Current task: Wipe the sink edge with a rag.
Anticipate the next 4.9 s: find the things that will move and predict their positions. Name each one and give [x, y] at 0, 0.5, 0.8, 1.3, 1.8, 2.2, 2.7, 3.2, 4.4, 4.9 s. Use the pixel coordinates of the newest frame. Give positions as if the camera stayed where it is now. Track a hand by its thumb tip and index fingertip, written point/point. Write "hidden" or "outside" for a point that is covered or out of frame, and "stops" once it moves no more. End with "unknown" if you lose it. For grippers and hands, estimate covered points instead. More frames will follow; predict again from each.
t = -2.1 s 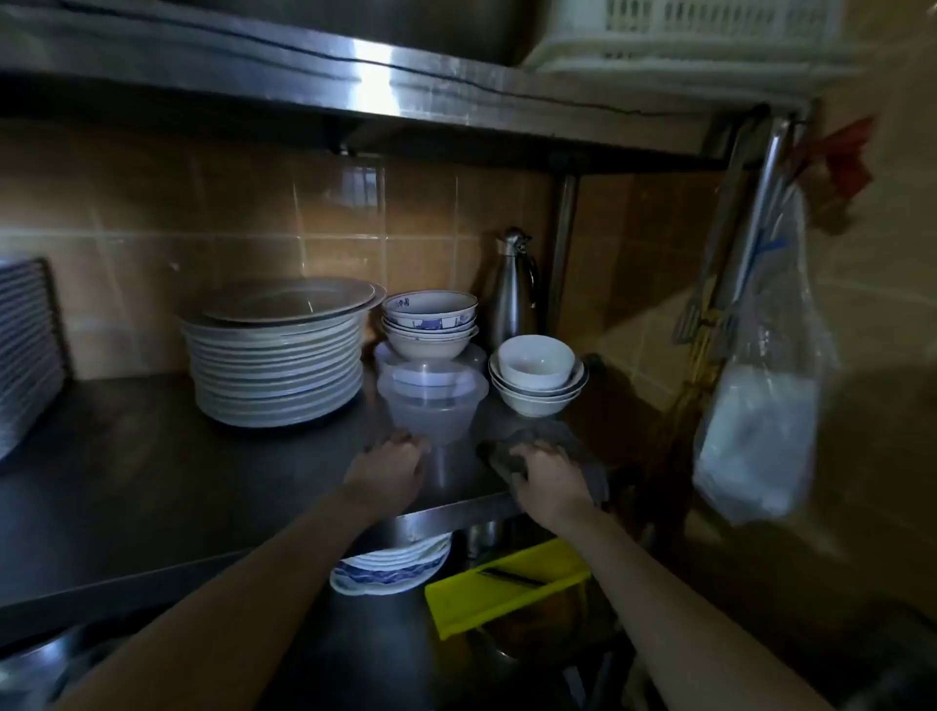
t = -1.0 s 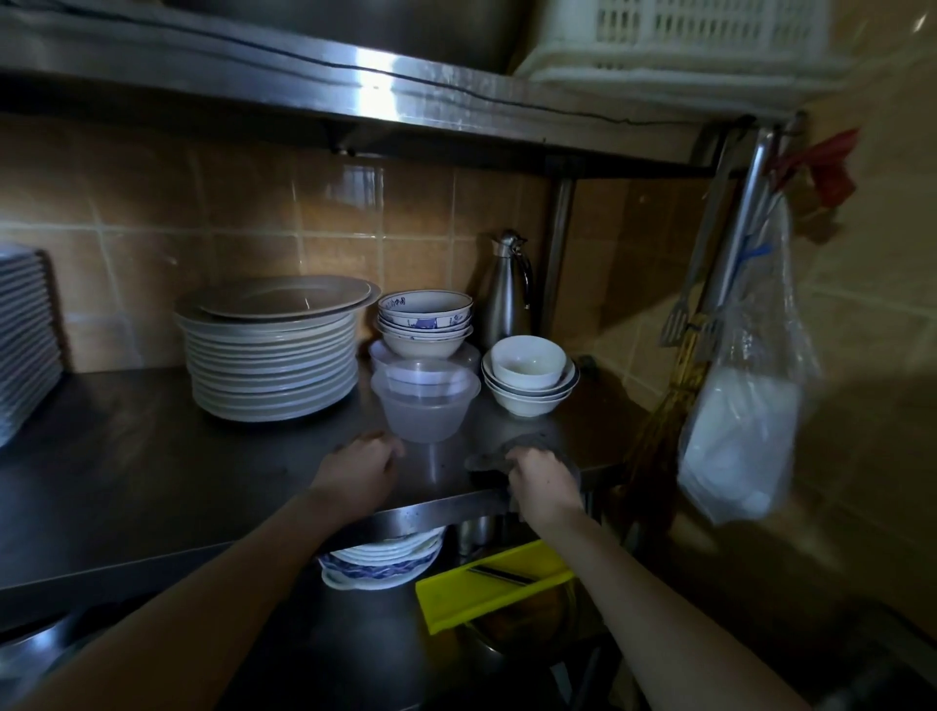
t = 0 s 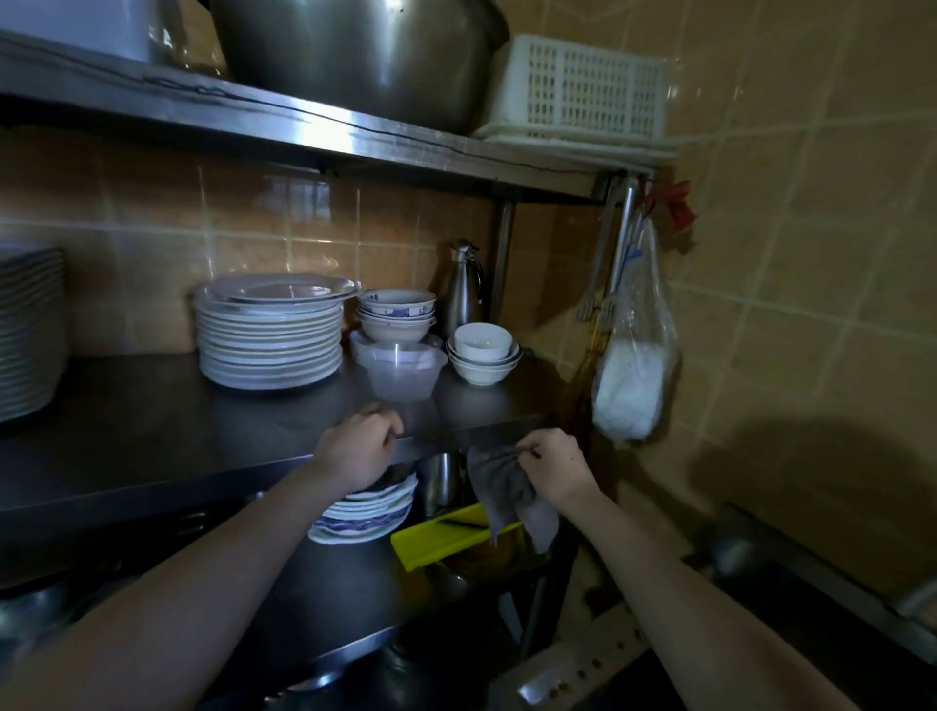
gray rag: [511, 493] [521, 633] [512, 693] [561, 694] [554, 689] [551, 695] [562, 689] [551, 689] [608, 638] [592, 644]
left hand: [391, 431]/[401, 429] [403, 556]/[417, 547] [413, 591]/[423, 579] [420, 624]/[433, 618] [438, 633]/[449, 626] [437, 630]/[447, 623] [457, 645]/[465, 642] [491, 684]/[498, 673] [528, 687]/[524, 650] [531, 687]/[532, 651]
right hand: [529, 451]/[522, 463] [551, 583]/[536, 589] [537, 644]/[519, 652] [597, 656]/[583, 662] [583, 663]/[563, 648] [589, 668]/[577, 661] [567, 710]/[558, 697] outside/[541, 698] [611, 671]/[595, 643] [603, 692]/[575, 652]

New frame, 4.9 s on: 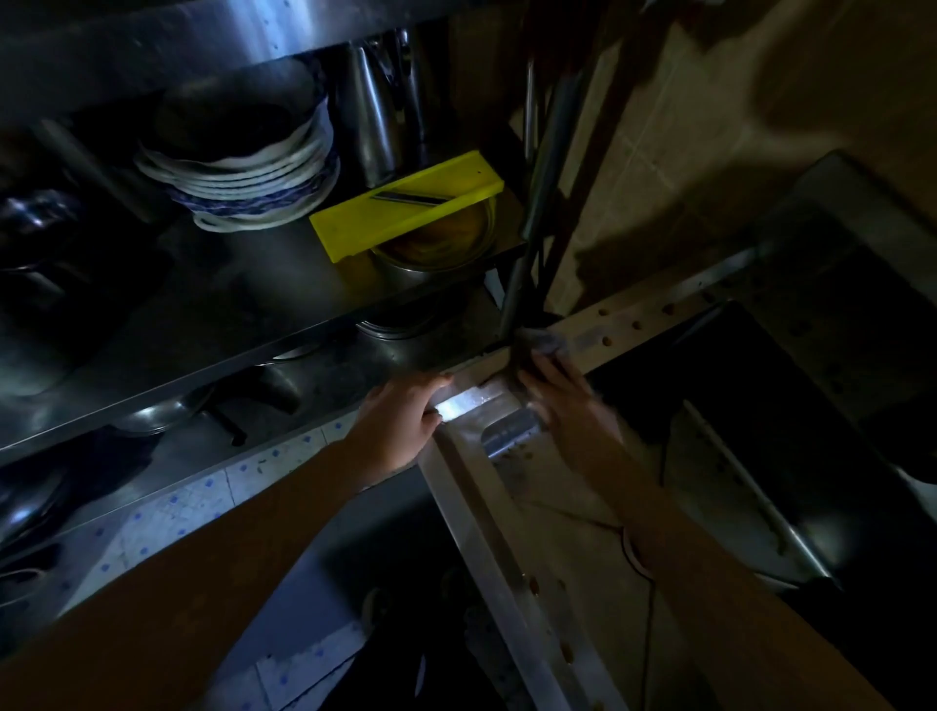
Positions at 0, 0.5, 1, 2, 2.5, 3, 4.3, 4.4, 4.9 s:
gray rag: [539, 356] [568, 325] [647, 297] [684, 280] [749, 254] [792, 303] [860, 379] [848, 362] [795, 310]
left hand: [443, 409]/[452, 370] [462, 372]/[471, 348] [505, 366]/[529, 332] [618, 309]/[636, 279] [633, 307]/[656, 286] [653, 303]/[692, 279] [682, 307]/[718, 297] [678, 307]/[717, 295] [654, 298]/[694, 276]
right hand: [542, 403]/[515, 364] [551, 363]/[546, 334] [630, 322]/[628, 290] [658, 310]/[660, 277] [717, 274]/[732, 250] [758, 321]/[769, 300] [811, 409]/[844, 371] [800, 383]/[830, 353] [766, 329]/[782, 302]

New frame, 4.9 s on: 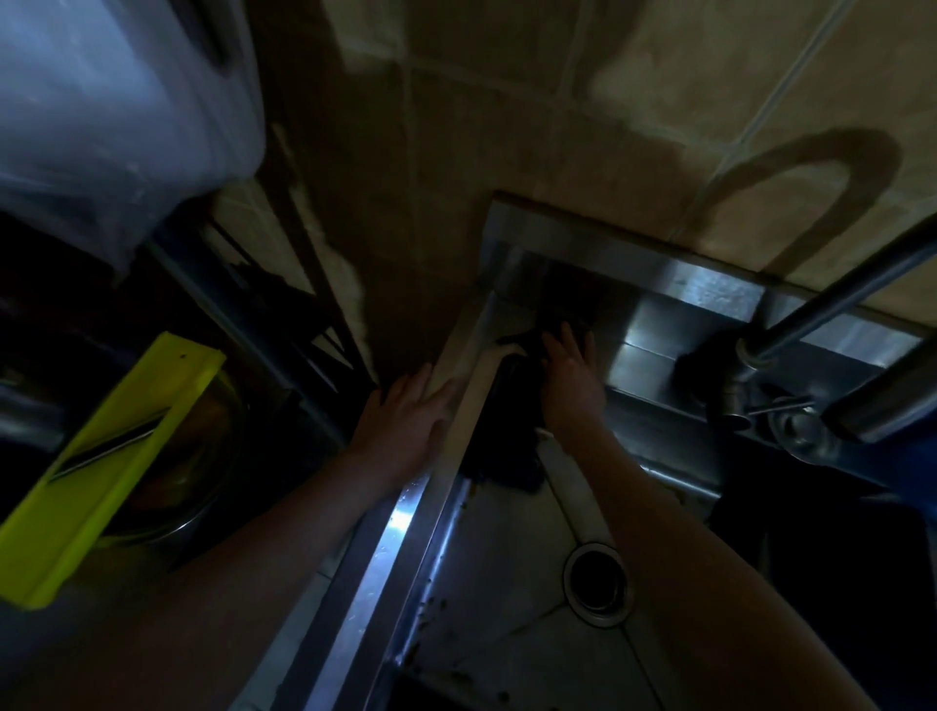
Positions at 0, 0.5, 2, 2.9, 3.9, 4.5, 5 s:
gray rag: [561, 331] [487, 331] [369, 595] outside outside outside outside
left hand: [441, 415]/[461, 368] [383, 470]/[387, 432] outside outside outside/[311, 700] outside outside
right hand: [551, 363]/[547, 328] [484, 360]/[471, 334] [396, 625]/[349, 596] outside outside outside outside

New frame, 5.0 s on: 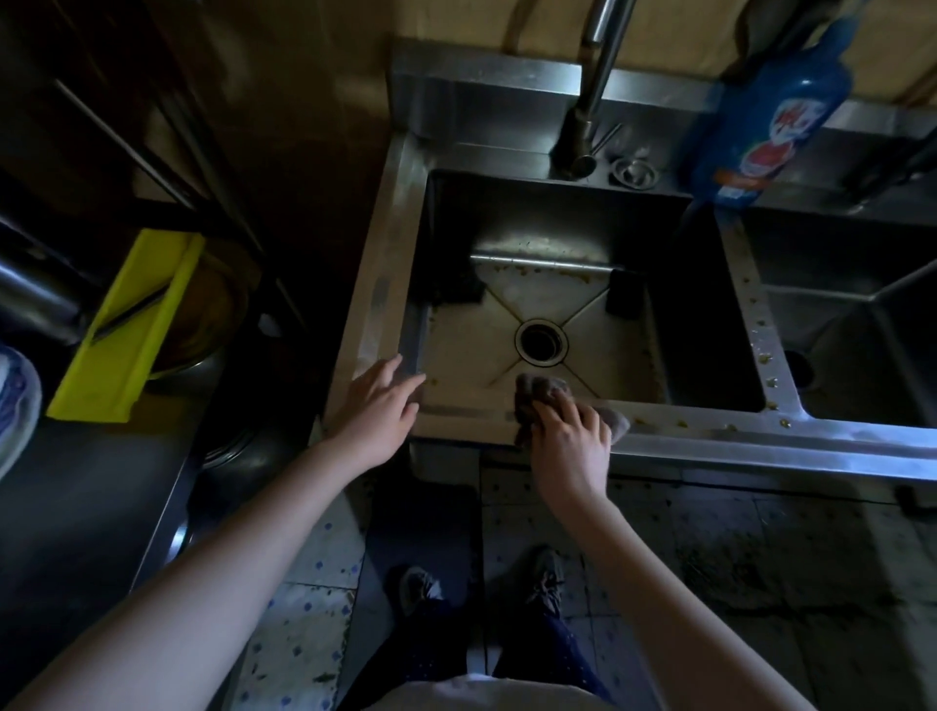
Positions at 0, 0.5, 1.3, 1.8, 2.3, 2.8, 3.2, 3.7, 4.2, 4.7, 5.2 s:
gray rag: [558, 406] [607, 413] [706, 422] [721, 426] [786, 430] [781, 417] [772, 380] [772, 373] [756, 344] [735, 262] [727, 239]
left hand: [415, 399]/[422, 369] [480, 413]/[474, 382] [569, 418]/[556, 388] [626, 416]/[608, 388] [651, 417]/[635, 392] [707, 409]/[681, 391] [737, 431]/[706, 413] [742, 425]/[712, 404] [747, 396]/[717, 385] [754, 365]/[713, 360] [745, 334]/[717, 320]
right hand: [537, 429]/[537, 402] [590, 439]/[588, 409] [694, 447]/[685, 425] [709, 459]/[698, 430] [772, 452]/[758, 430] [792, 442]/[769, 424] [785, 418]/[759, 384] [788, 391]/[758, 375] [775, 371]/[751, 352] [752, 274]/[723, 263] [740, 258]/[712, 238]

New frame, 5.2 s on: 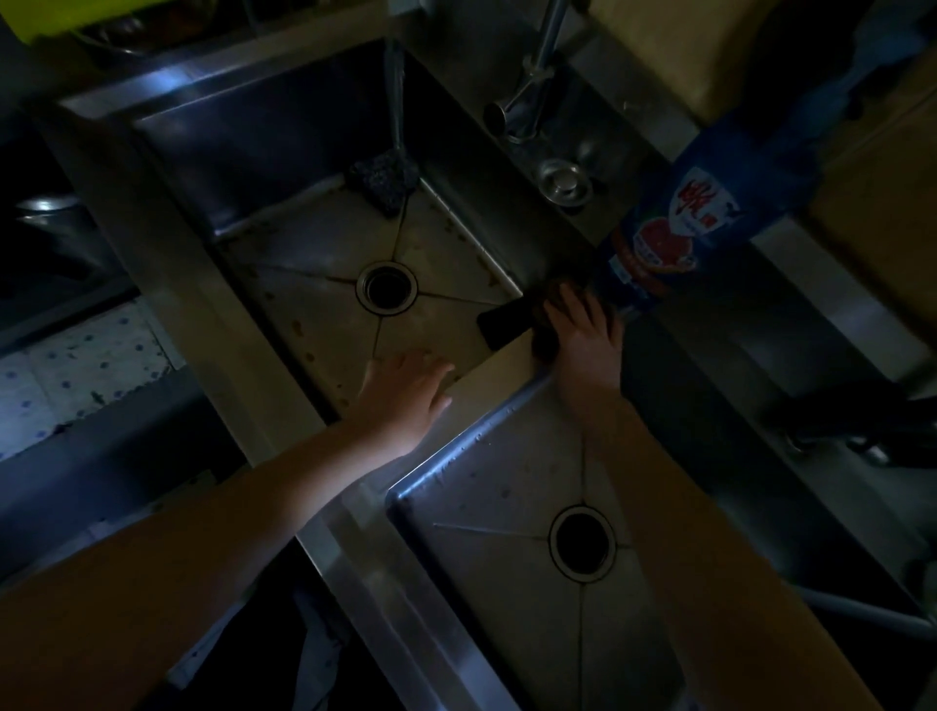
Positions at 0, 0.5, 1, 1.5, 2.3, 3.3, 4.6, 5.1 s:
gray rag: [564, 311] [540, 321] [575, 304] [476, 372] [351, 447] [341, 405] [450, 388] [479, 360]
left hand: [449, 392]/[448, 359] [450, 387]/[470, 357] [433, 388]/[434, 359] [338, 390]/[345, 370] [225, 379]/[248, 351] [272, 357]/[283, 331] [308, 375]/[293, 387] [307, 368]/[308, 379]
right hand: [560, 342]/[551, 297] [543, 353]/[531, 315] [582, 325]/[566, 285] [476, 406]/[462, 361] [334, 481]/[340, 415] [346, 417]/[344, 405] [456, 380]/[469, 384] unknown

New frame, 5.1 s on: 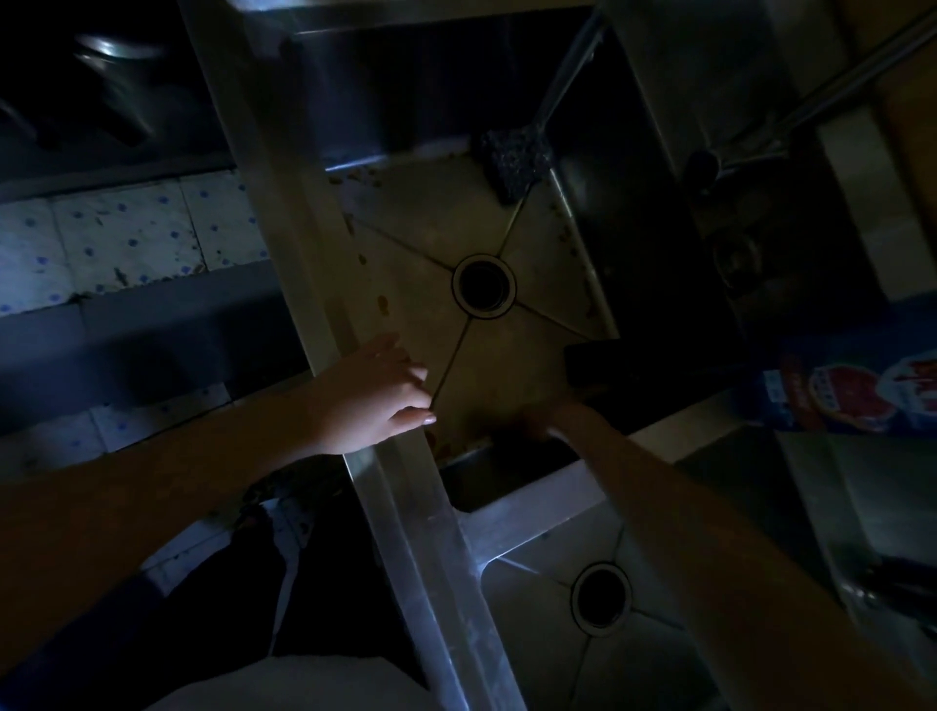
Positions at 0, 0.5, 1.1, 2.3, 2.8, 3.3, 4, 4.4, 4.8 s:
gray rag: [574, 411] [607, 390] [503, 448] [467, 450] [435, 421] [395, 317] [361, 237] [354, 233] [384, 314]
left hand: [433, 406]/[421, 407] [439, 407]/[408, 416] [436, 408]/[405, 418] [373, 335]/[383, 331] [328, 258]/[368, 254] [335, 198]/[366, 200] [335, 108]/[366, 114] [326, 75]/[358, 92] [343, 107]/[369, 125]

